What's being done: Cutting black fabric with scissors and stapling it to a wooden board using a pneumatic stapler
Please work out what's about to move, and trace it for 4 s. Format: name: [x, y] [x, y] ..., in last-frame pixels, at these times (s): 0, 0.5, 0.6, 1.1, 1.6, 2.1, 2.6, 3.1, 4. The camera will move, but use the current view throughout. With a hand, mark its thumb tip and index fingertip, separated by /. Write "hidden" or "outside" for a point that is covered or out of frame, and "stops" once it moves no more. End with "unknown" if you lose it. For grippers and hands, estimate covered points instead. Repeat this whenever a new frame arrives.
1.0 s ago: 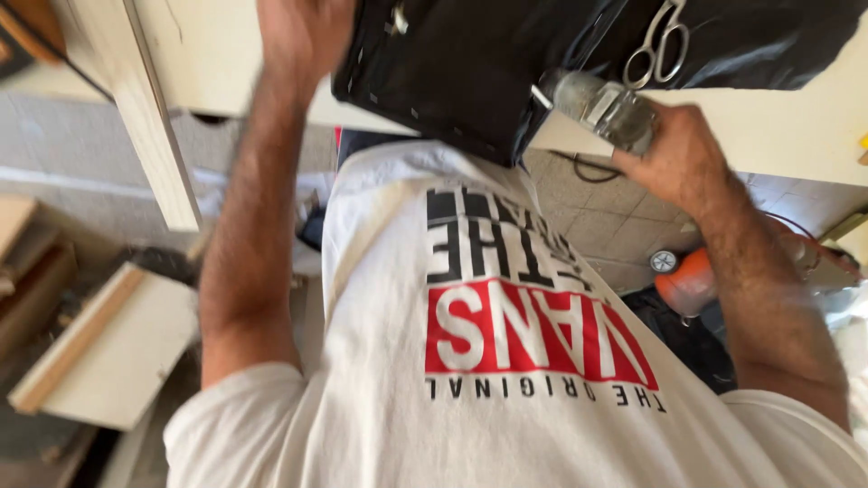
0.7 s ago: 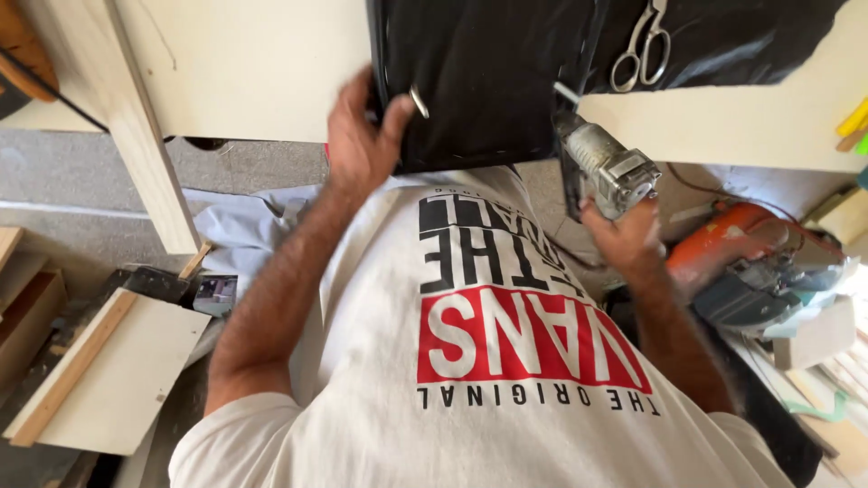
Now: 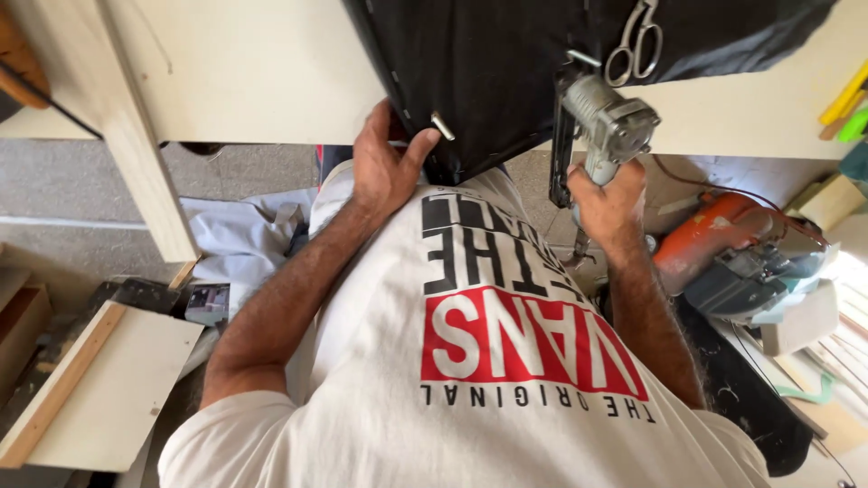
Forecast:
black fabric-covered board: [472, 57] [491, 63] [493, 61] [498, 49] [490, 45] [485, 39] [481, 33] [592, 127] [455, 53]
gray pneumatic stapler: [601, 131] [552, 142] [539, 151] [528, 130] [529, 144] [621, 51] [731, 54] [688, 306] hidden
left hand: [433, 129]/[401, 101] [429, 148]/[399, 108] [421, 153]/[398, 115] [398, 147]/[380, 116] [389, 135]/[375, 106] [433, 144]/[409, 105] [425, 135]/[399, 102] [555, 129]/[525, 122] [373, 149]/[360, 127]
right hand: [574, 159]/[576, 166] [538, 180]/[545, 162] [533, 189]/[538, 176] [528, 174]/[530, 168] [532, 182]/[537, 178] [589, 101]/[601, 76] [690, 90]/[749, 44] [607, 237]/[595, 223] [555, 165]/[539, 119]

